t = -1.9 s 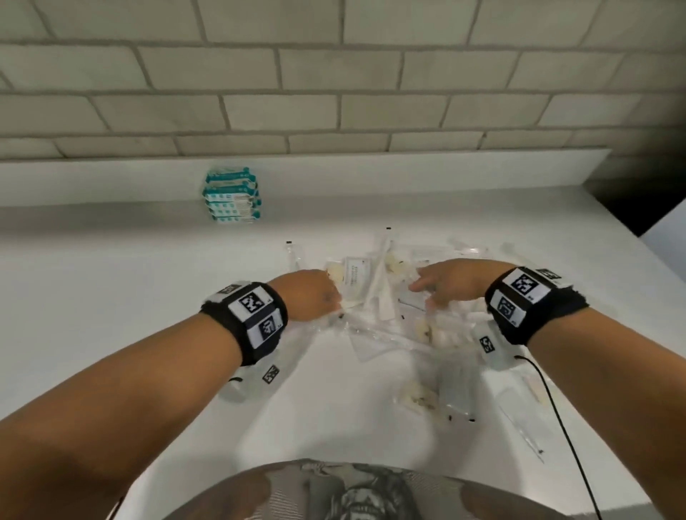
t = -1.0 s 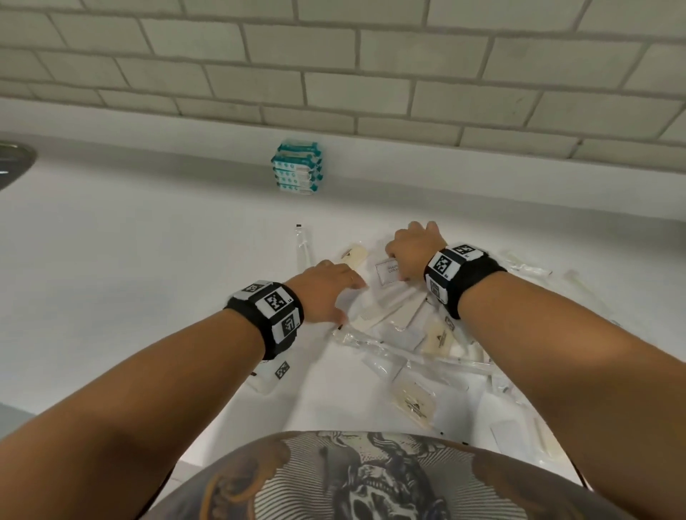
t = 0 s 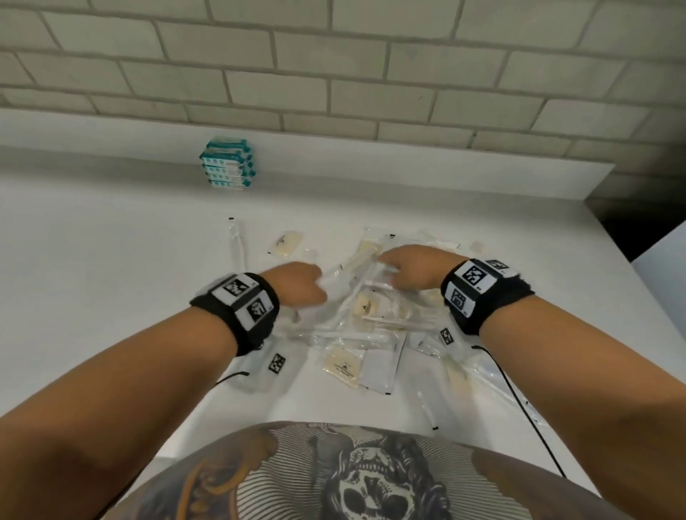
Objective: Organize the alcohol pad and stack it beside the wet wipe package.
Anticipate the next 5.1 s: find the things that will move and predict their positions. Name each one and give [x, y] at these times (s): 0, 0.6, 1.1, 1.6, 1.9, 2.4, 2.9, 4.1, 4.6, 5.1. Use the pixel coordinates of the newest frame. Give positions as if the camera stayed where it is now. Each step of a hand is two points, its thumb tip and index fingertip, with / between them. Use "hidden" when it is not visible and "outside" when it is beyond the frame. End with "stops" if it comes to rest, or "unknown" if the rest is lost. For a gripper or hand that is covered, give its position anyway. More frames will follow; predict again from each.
stack of white alcohol pads: [370, 263] [369, 277] [404, 206] [376, 219] [324, 222] [297, 204] [299, 211] [348, 201] [351, 189] [367, 184]
left hand: [324, 294]/[318, 285] [328, 320]/[313, 284] [344, 222]/[339, 213] [352, 216]/[366, 218] [328, 217]/[334, 209] [304, 209]/[318, 199] [302, 229]/[305, 225] [263, 181]/[260, 178] [280, 189]/[297, 214] [287, 218]/[290, 209]
right hand: [396, 276]/[381, 268] [380, 285]/[374, 269] [383, 208]/[381, 194] [364, 220]/[362, 209] [386, 243]/[341, 229] [310, 215]/[316, 196] [312, 221]/[311, 209] [338, 189]/[339, 181] [339, 183]/[363, 157] [356, 178]/[362, 159]

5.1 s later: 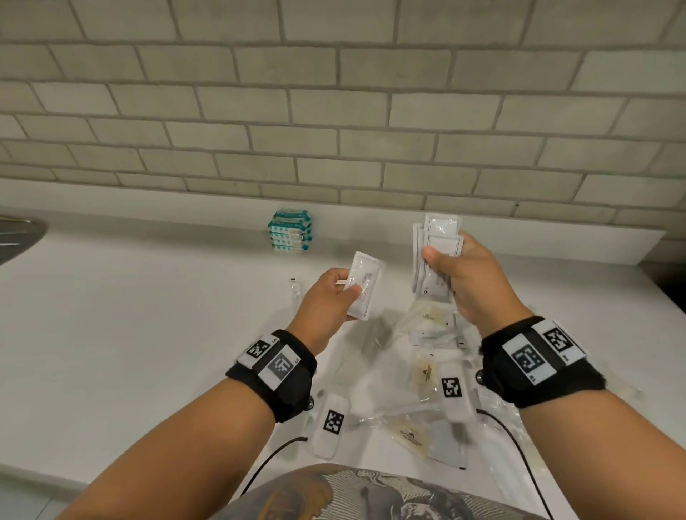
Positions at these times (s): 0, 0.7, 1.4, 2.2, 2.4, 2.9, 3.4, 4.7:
stack of white alcohol pads: [437, 257] [374, 295] [374, 293] [351, 266] [354, 263] [354, 261] [353, 244] [344, 239]
left hand: [358, 284]/[359, 275] [373, 266]/[393, 272] [393, 286]/[400, 275] [356, 252]/[356, 246] [342, 248]/[334, 245] [345, 270]/[341, 251] [341, 254]/[336, 238] [328, 242]/[327, 235]
right hand: [423, 250]/[428, 234] [376, 296]/[365, 260] [366, 340]/[360, 229] [359, 271]/[357, 269] [361, 266]/[361, 262] [362, 268]/[371, 254] [372, 248]/[363, 239] [363, 244]/[360, 244]

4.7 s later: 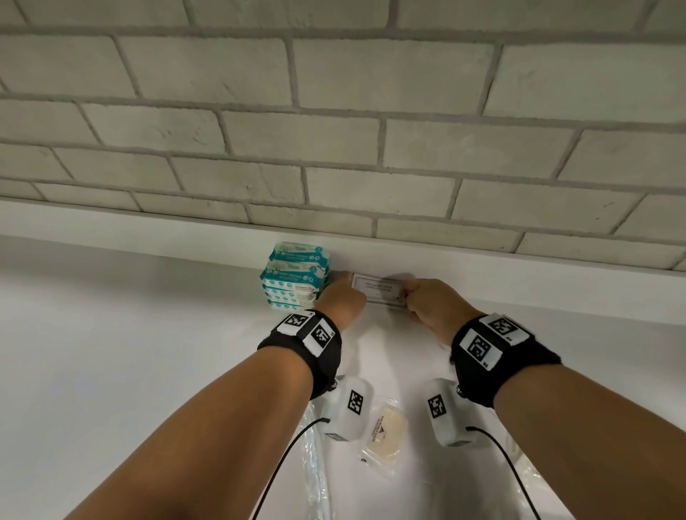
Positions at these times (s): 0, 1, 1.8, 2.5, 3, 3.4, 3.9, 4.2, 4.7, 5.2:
left hand: [355, 296]/[352, 280] outside outside outside outside outside outside outside outside outside
right hand: [409, 302]/[402, 295] outside outside outside outside outside outside outside outside outside

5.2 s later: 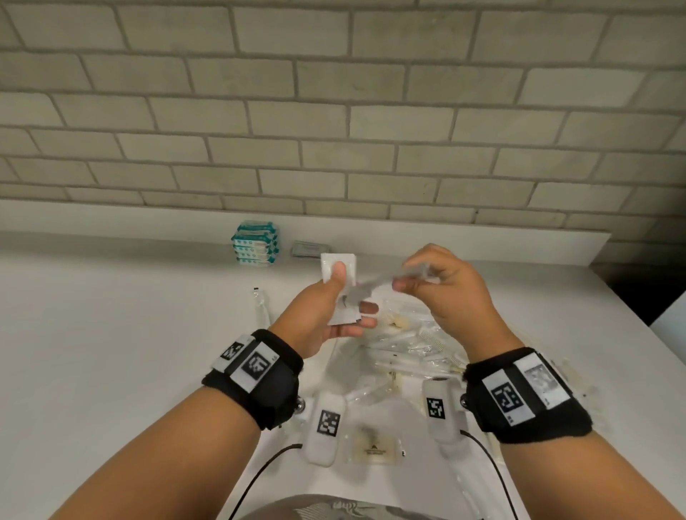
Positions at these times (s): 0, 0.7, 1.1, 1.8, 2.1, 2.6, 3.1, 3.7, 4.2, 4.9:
stack of white alcohol pads: [359, 286] [343, 272] [371, 265] [343, 295] [403, 292] [361, 300] [402, 276] [340, 300] [327, 315] [302, 275]
left hand: [348, 265]/[370, 285] [325, 261]/[319, 244] [357, 274]/[362, 275] [336, 273]/[340, 270] [318, 269]/[314, 263] [327, 251]/[349, 273] [325, 299]/[338, 280] [353, 282]/[364, 279] [356, 308]/[365, 297] [317, 269]/[330, 270]
right hand: [393, 285]/[396, 278] [371, 291]/[373, 288] [377, 255]/[381, 249] [375, 316]/[363, 301] [395, 287]/[390, 277] [358, 299]/[362, 270] [398, 273]/[395, 256] [337, 300]/[343, 263] [326, 360]/[316, 250] [306, 280]/[333, 243]

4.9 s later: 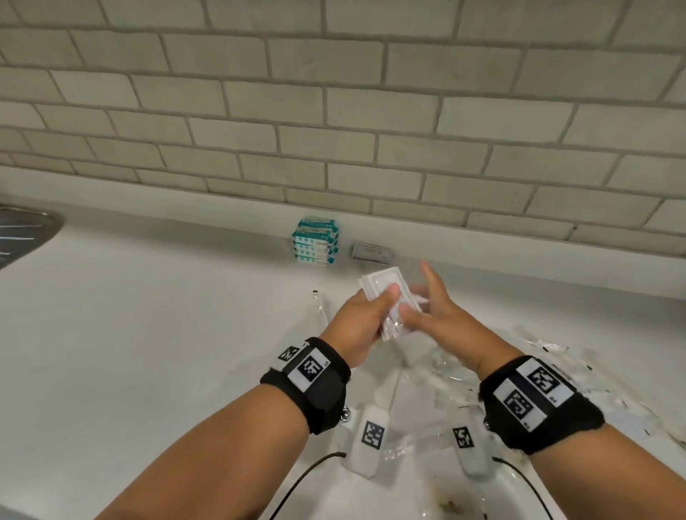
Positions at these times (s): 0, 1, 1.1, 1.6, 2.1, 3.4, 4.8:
stack of white alcohol pads: [389, 300] [371, 284] [371, 281] [371, 275] stops
left hand: [397, 288]/[408, 288] [362, 296]/[372, 270] [363, 293]/[369, 275] [364, 285]/[368, 266] [362, 283]/[367, 263] [431, 431]/[443, 405] [636, 446]/[604, 408]
right hand: [391, 305]/[416, 259] [375, 302]/[376, 273] [375, 297]/[375, 272] [372, 289]/[377, 270] [371, 289]/[378, 267] [539, 476]/[519, 457] outside

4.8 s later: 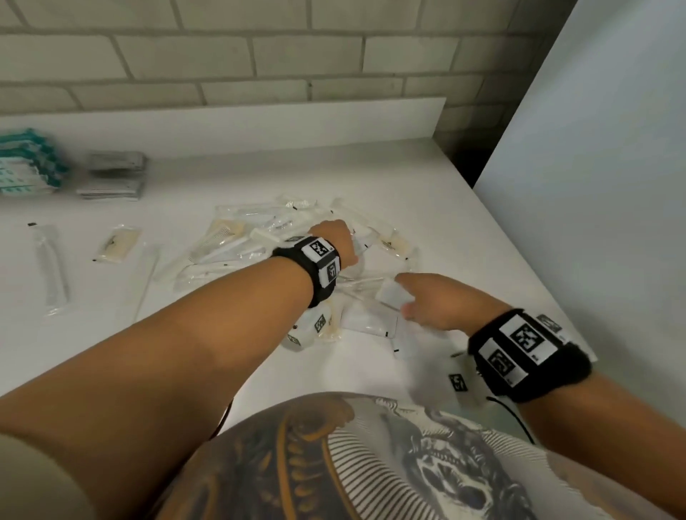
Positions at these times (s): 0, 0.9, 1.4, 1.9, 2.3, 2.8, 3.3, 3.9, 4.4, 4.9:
bunch of white alcohol pads: [357, 244] [325, 241] [324, 259] [336, 274] [406, 325] [385, 289] [253, 242] [107, 260] [67, 275] [66, 260]
bunch of white alcohol pads: [393, 294] [355, 303] [351, 293] [382, 270] [407, 252] [413, 243] [279, 222] [159, 217] [109, 256] [82, 209]
left hand: [356, 257]/[340, 238] [336, 258]/[321, 252] [331, 274]/[314, 272] [341, 294]/[325, 283] [388, 326]/[419, 303] [385, 303]/[380, 285] [250, 217]/[279, 222] [119, 239]/[146, 237] [70, 259]/[107, 264] [67, 232]/[105, 241]
right hand: [402, 304]/[392, 286] [374, 297]/[360, 288] [377, 291]/[368, 286] [367, 297]/[368, 285] [409, 263]/[406, 245] [409, 250]/[423, 238] [287, 228]/[284, 228] [150, 224]/[127, 172] [101, 266]/[113, 264] [87, 213]/[73, 202]

